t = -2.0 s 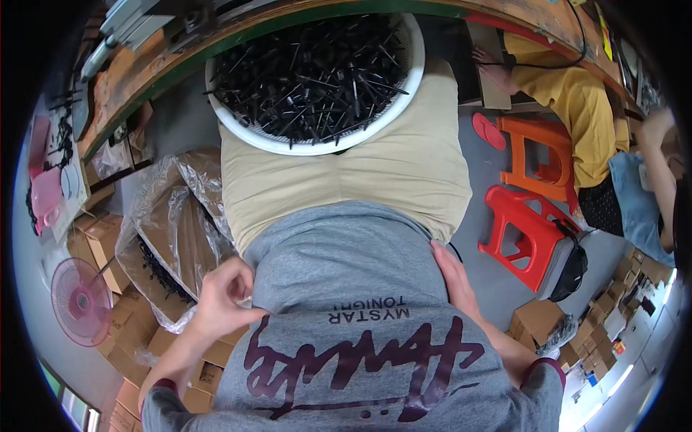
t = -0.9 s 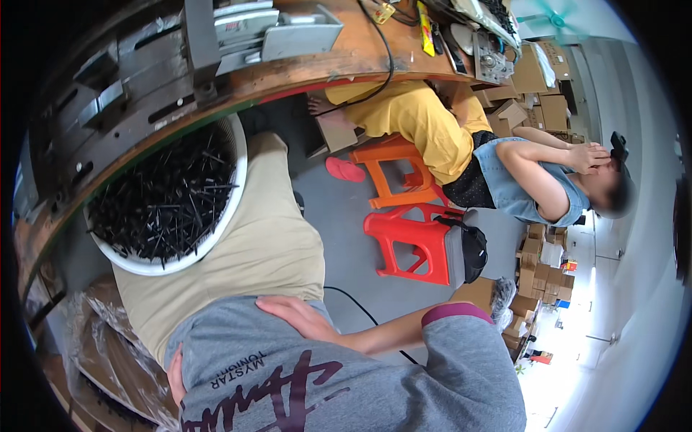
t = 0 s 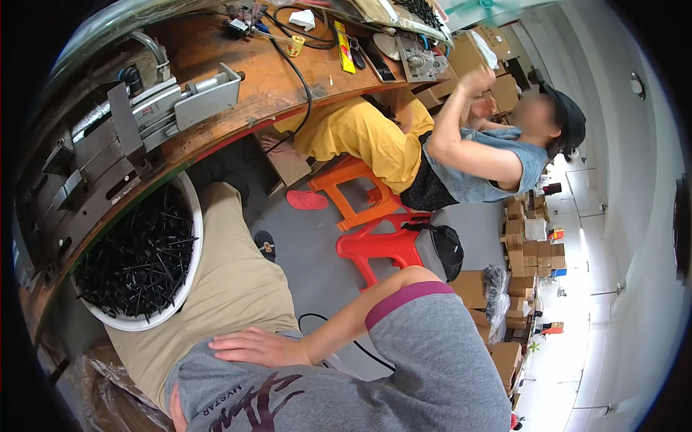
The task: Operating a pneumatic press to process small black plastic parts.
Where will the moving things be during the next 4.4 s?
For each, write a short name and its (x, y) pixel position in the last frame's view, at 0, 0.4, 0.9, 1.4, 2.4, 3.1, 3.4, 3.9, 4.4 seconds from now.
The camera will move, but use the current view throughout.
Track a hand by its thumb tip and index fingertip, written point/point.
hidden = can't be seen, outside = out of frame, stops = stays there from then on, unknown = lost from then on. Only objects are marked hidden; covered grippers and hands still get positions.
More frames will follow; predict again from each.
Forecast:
left hand: (194, 395)/(176, 375) (195, 390)/(178, 370) (200, 395)/(183, 375) (209, 407)/(197, 380) (148, 350)/(117, 332) (151, 345)/(118, 325) (163, 344)/(133, 321) (125, 326)/(101, 305) (99, 278)/(78, 254)
right hand: (250, 373)/(219, 356) (248, 375)/(217, 368) (249, 370)/(220, 371) (259, 366)/(226, 368) unknown

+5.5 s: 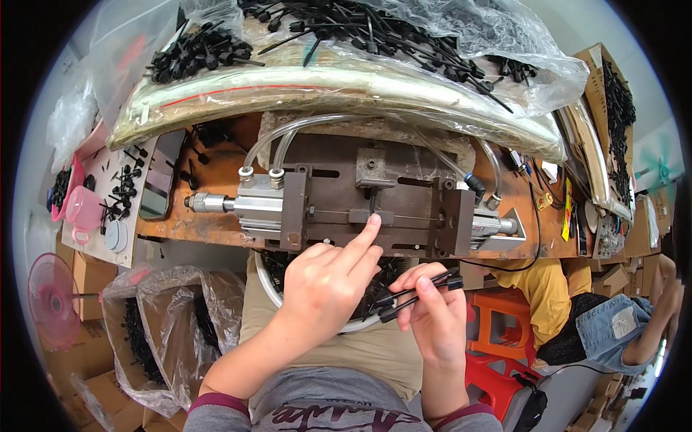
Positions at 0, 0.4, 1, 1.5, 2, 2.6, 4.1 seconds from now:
bunch of black plastic stems: (419, 293) (406, 287) (410, 277) (411, 295) (412, 308) (441, 285) (460, 286)
black plastic stem with cap: hidden hidden hidden hidden (397, 294) (371, 208) hidden
left hand: (370, 271)/(372, 254) (359, 267)/(362, 252) (349, 261)/(358, 250) (366, 335)/(382, 315) (362, 327)/(386, 318) (367, 276)/(368, 259) (367, 279)/(368, 262)
right hand: (425, 280)/(409, 281) (406, 275)/(392, 274) (405, 271)/(390, 270) (416, 277)/(399, 285) (408, 292)/(393, 294) (434, 280)/(434, 268) (515, 285)/(452, 271)

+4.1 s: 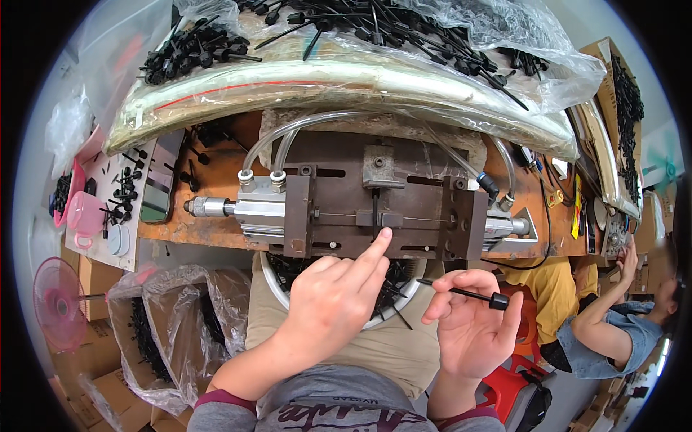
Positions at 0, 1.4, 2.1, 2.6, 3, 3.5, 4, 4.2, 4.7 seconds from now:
left hand: (375, 283)/(376, 266) (353, 348)/(359, 329) unknown
right hand: (526, 294)/(463, 278) (381, 281)/(383, 267) (376, 276)/(380, 268) (346, 329)/(345, 317) (334, 326)/(333, 316) (317, 303)/(318, 300) (325, 305)/(330, 297) (354, 301)/(361, 294) (454, 73)/(455, 56)

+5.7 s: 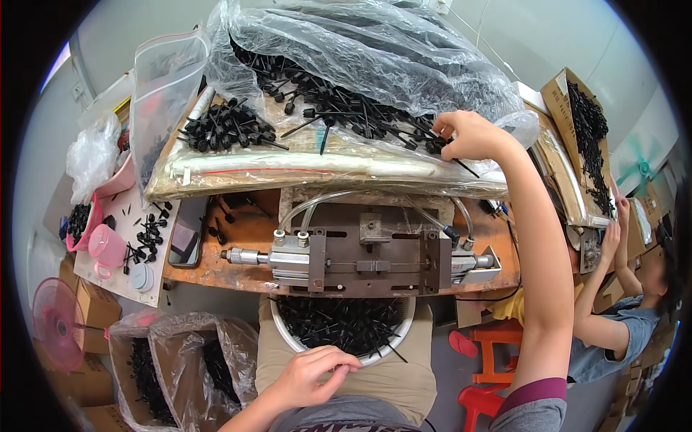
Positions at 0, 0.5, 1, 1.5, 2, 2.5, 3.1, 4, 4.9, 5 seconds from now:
bunch of black plastic stems: (441, 138) (451, 135) (488, 126) (403, 281) (398, 307) (424, 312) (424, 315) (417, 312) (428, 321) (427, 322)
black plastic stem with cap: hidden hidden hidden hidden (357, 328) (365, 283) (375, 259) hidden hidden hidden
left hand: (345, 367)/(356, 365) (348, 370)/(358, 368) (349, 370)/(362, 369) (393, 328)/(383, 286) (368, 325)/(371, 312) (376, 327)/(380, 305) (369, 312)/(374, 297) (389, 362)/(403, 342) (372, 310)/(375, 295) (373, 310)/(375, 295)
right hand: (447, 154)/(440, 131) (453, 149)/(451, 128) (474, 128)/(476, 116) (391, 297)/(391, 273) (392, 315)/(387, 304) (424, 308)/(419, 307) (423, 312)/(418, 312) (411, 315)/(406, 318) (441, 304)/(425, 330) (439, 305)/(424, 330)

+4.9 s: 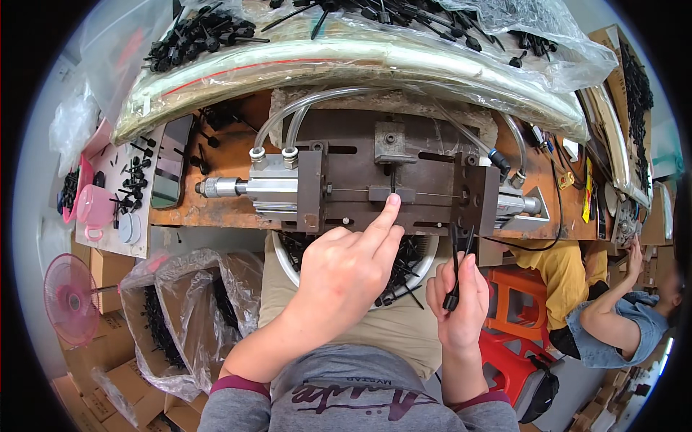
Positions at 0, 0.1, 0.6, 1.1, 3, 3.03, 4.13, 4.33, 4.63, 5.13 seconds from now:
bunch of black plastic stems: (456, 275) (455, 276) (433, 269) (453, 248) (430, 288) (431, 289) hidden hidden hidden hidden
black plastic stem with cap: hidden hidden hidden (425, 291) (393, 198) (393, 198) hidden hidden hidden hidden
black plastic stem with cap: hidden hidden hidden hidden hidden hidden (395, 179) (391, 211) hidden hidden
left hand: (387, 253)/(392, 234) (388, 253)/(391, 234) (411, 321)/(427, 298) (392, 338)/(405, 319) (393, 274)/(397, 254) (394, 285)/(399, 264) (390, 256)/(395, 233) (373, 291)/(382, 274) (356, 311)/(369, 281) (356, 279)/(365, 247)
right hand: (475, 255)/(451, 286) (473, 256)/(450, 285) (451, 253)/(425, 275) (446, 260)/(424, 257) (429, 281)/(433, 281) (429, 282)/(434, 282) (423, 286)/(427, 279) (408, 303)/(422, 282) (392, 290)/(399, 268) (384, 270)/(389, 250)

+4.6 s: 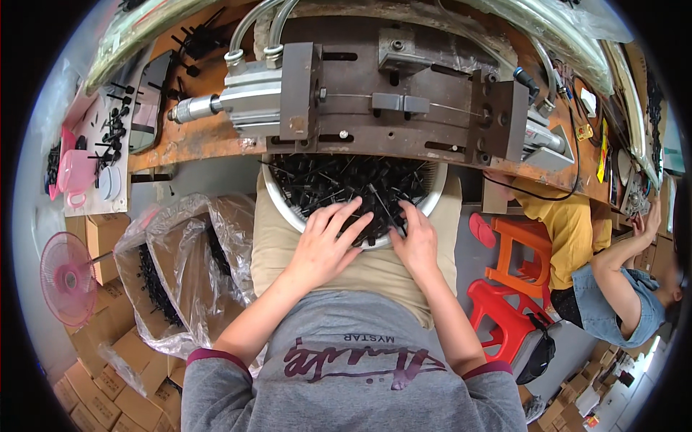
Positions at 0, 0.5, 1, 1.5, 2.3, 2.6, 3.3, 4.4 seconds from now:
left hand: (355, 251)/(370, 217) (356, 215)/(365, 179) (313, 199)/(298, 165) (277, 190)/(272, 183) unknown
right hand: (394, 229)/(402, 204) (386, 206)/(392, 183) (414, 204)/(426, 178) (436, 180)/(443, 176) (462, 179)/(472, 171) (467, 60)/(466, 40) outside outside

